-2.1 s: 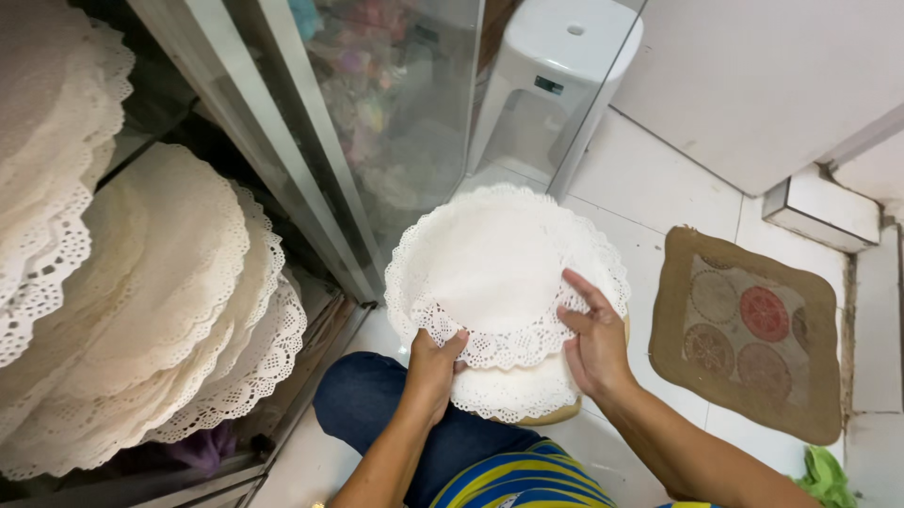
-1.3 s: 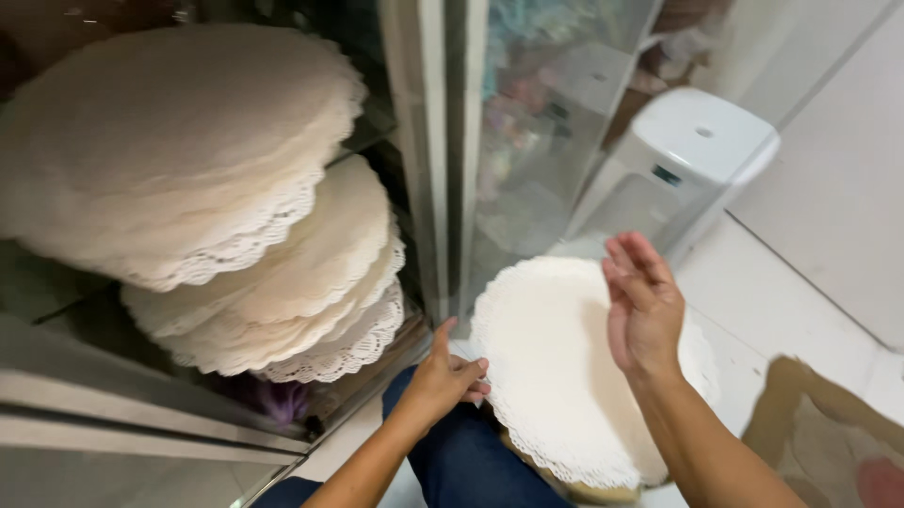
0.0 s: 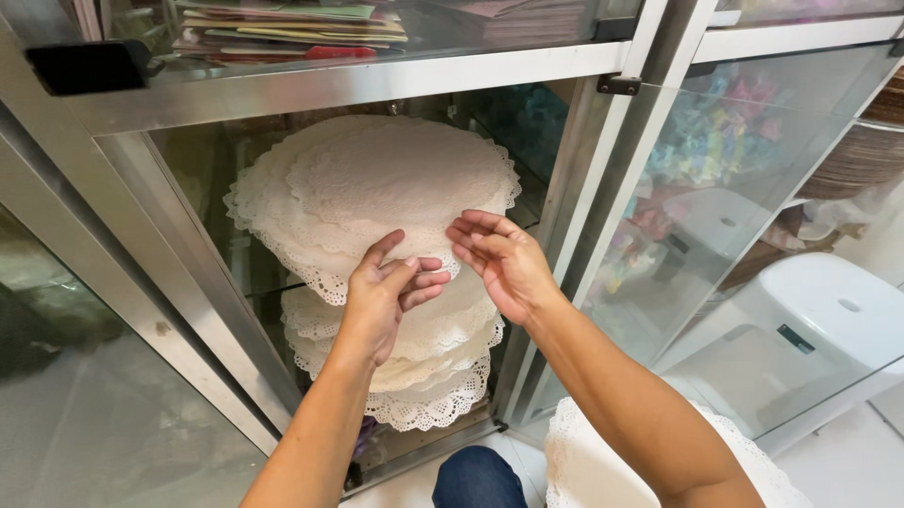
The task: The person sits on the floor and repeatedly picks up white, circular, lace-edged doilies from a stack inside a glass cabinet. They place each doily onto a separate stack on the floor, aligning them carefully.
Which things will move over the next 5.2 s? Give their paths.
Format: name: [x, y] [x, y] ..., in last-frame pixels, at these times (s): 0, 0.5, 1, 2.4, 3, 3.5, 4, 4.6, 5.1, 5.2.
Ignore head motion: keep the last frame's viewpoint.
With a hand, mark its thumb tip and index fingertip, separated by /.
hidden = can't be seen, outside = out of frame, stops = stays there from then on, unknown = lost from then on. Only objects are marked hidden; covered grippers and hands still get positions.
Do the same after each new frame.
white lace-edged paper doily: [403, 176] [403, 173] [410, 166] [392, 186] [505, 244] [645, 369] [712, 506] [695, 503] [654, 488] [654, 488]
left hand: [413, 259]/[400, 236] [415, 260]/[408, 242] [391, 227]/[394, 224] [384, 261]/[366, 245] [508, 335]/[494, 318] [608, 450]/[602, 423] [636, 504]/[630, 459] [620, 489]/[597, 440] [493, 358]/[489, 323] [455, 313]/[446, 274]
right hand: [474, 237]/[466, 211] [459, 219]/[455, 185] [452, 205]/[450, 170] [499, 194]/[550, 168] [605, 324]/[601, 292] [702, 469]/[698, 449] outside outside [560, 353]/[530, 330] [536, 296]/[514, 275]

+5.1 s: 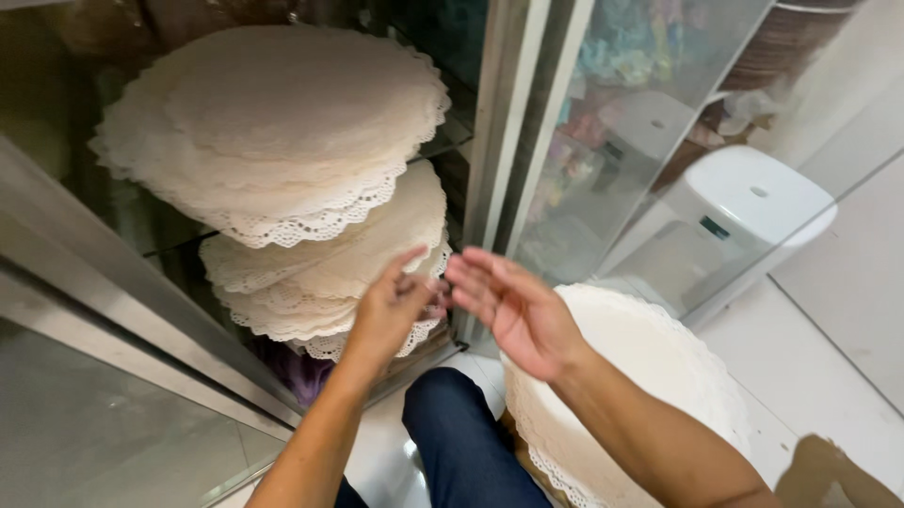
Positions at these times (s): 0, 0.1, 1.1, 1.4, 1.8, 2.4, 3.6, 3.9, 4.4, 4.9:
white lace-edged paper doily: [304, 102] [304, 102] [304, 102] [304, 102] [292, 85] [287, 80] [296, 107] [343, 123] [578, 206] [673, 326]
left hand: [431, 283]/[424, 249] [380, 241]/[366, 201] [300, 178]/[275, 148] [291, 169]/[265, 138] [307, 164]/[277, 132] [297, 156]/[275, 135] [297, 172]/[242, 131] [339, 196]/[284, 150] [518, 304]/[486, 258] [601, 385]/[598, 348]
right hand: [495, 267]/[464, 250] [465, 212]/[441, 194] [391, 128]/[379, 114] [385, 112]/[368, 94] [373, 123]/[353, 102] [363, 144]/[344, 121] [387, 119]/[392, 69] [441, 132]/[450, 80] [616, 265]/[639, 214] [684, 408]/[704, 377]

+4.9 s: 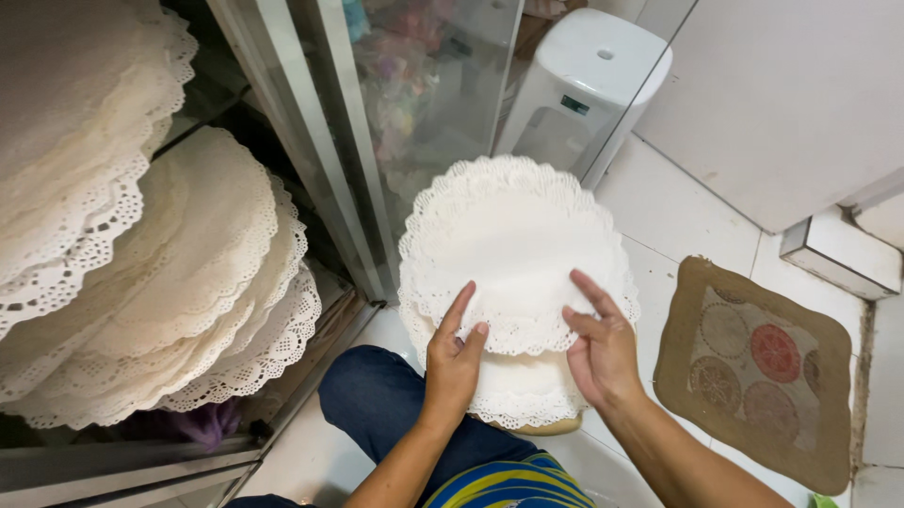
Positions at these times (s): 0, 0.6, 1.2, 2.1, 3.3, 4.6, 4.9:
white lace-edged paper doily: [516, 258] [502, 311] [335, 472] stops
left hand: [482, 325]/[471, 286] [479, 348]/[475, 320] [384, 352]/[388, 324] outside outside outside outside
right hand: [563, 315]/[575, 276] [542, 370]/[529, 359] [404, 270]/[380, 276] [23, 174]/[17, 104] outside outside outside

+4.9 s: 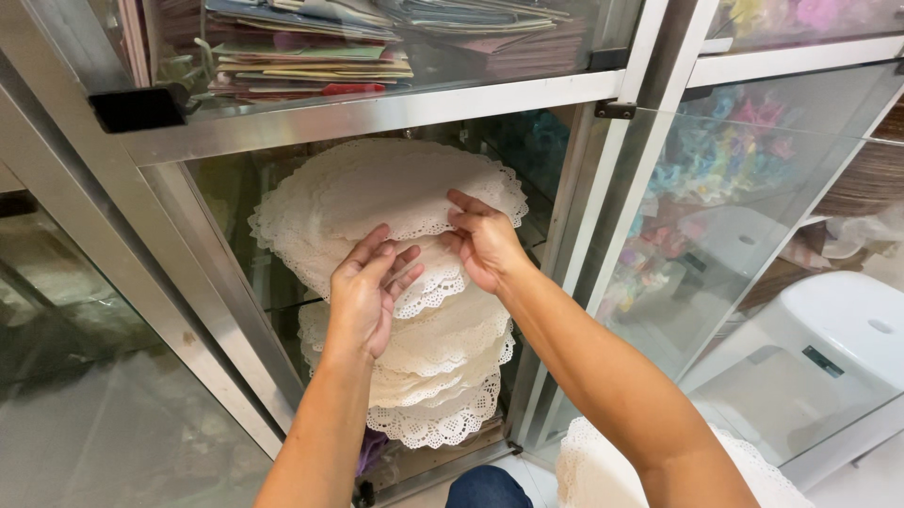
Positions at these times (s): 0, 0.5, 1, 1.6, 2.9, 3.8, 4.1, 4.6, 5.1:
white lace-edged paper doily: [417, 190] [411, 208] [413, 218] [478, 266] outside [624, 469] stops
left hand: [392, 253]/[385, 229] [377, 252]/[352, 226] [399, 268]/[371, 234] [455, 315]/[429, 274] outside/[641, 496] [557, 443]/[561, 416] [445, 287]/[427, 249] [409, 254]/[385, 224] [407, 256]/[382, 223]
right hand: [451, 214]/[454, 195] [458, 232]/[461, 197] [476, 223]/[486, 182] [548, 275]/[556, 234] outside [608, 387]/[583, 374] [524, 261]/[514, 246] [481, 237]/[478, 221] [473, 221]/[471, 203]

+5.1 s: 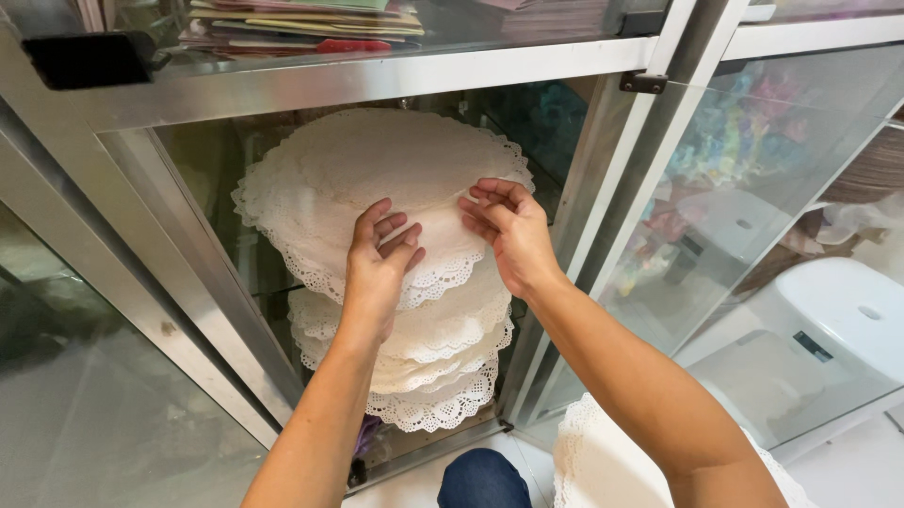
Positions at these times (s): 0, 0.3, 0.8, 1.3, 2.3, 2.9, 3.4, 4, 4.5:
left hand: [410, 240]/[383, 202] [410, 238]/[389, 202] [406, 238]/[388, 210] [405, 244]/[390, 212] [402, 227]/[379, 190] [408, 235]/[392, 206] [406, 235]/[369, 193] [356, 207]/[303, 219] [362, 234]/[324, 229]
right hand: [483, 202]/[481, 182] [490, 192]/[490, 169] [481, 205]/[479, 182] [457, 186]/[450, 164] [454, 162]/[440, 158] [449, 159]/[439, 157] [435, 163]/[425, 161] [430, 202]/[418, 192] [472, 180]/[510, 153]

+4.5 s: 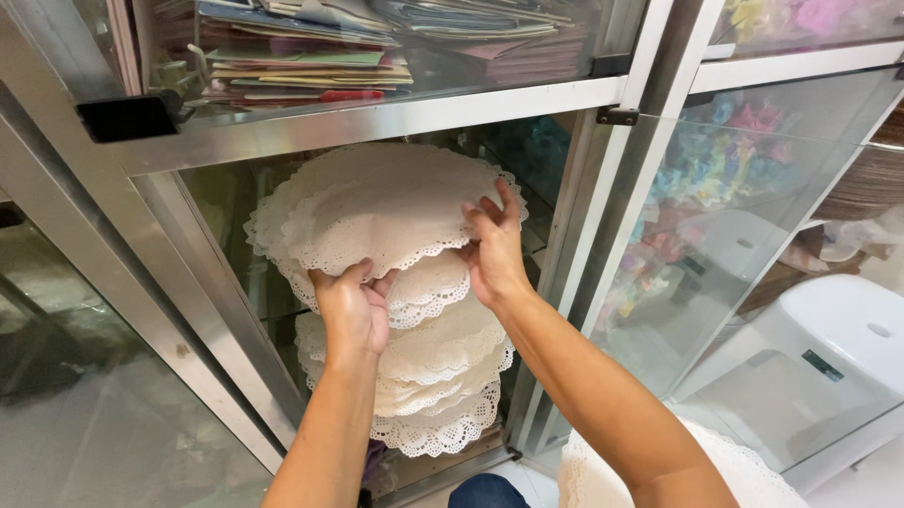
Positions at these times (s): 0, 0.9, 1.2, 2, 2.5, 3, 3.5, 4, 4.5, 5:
white lace-edged paper doily: [395, 212] [392, 224] [405, 232] [456, 261] [626, 333] [733, 507] outside outside outside outside
left hand: [363, 261]/[329, 257] [367, 270]/[332, 270] [365, 272]/[327, 263] [427, 328]/[401, 302] [564, 409]/[552, 384] [661, 503]/[653, 454] outside/[633, 448] outside/[645, 501] [529, 382]/[537, 355] [395, 263]/[358, 227]
right hand: [464, 209]/[500, 183] [452, 230]/[464, 207] [458, 229]/[465, 214] [524, 235]/[511, 229] [696, 366]/[680, 344] outside outside outside [591, 374]/[556, 357] [499, 262]/[484, 228]

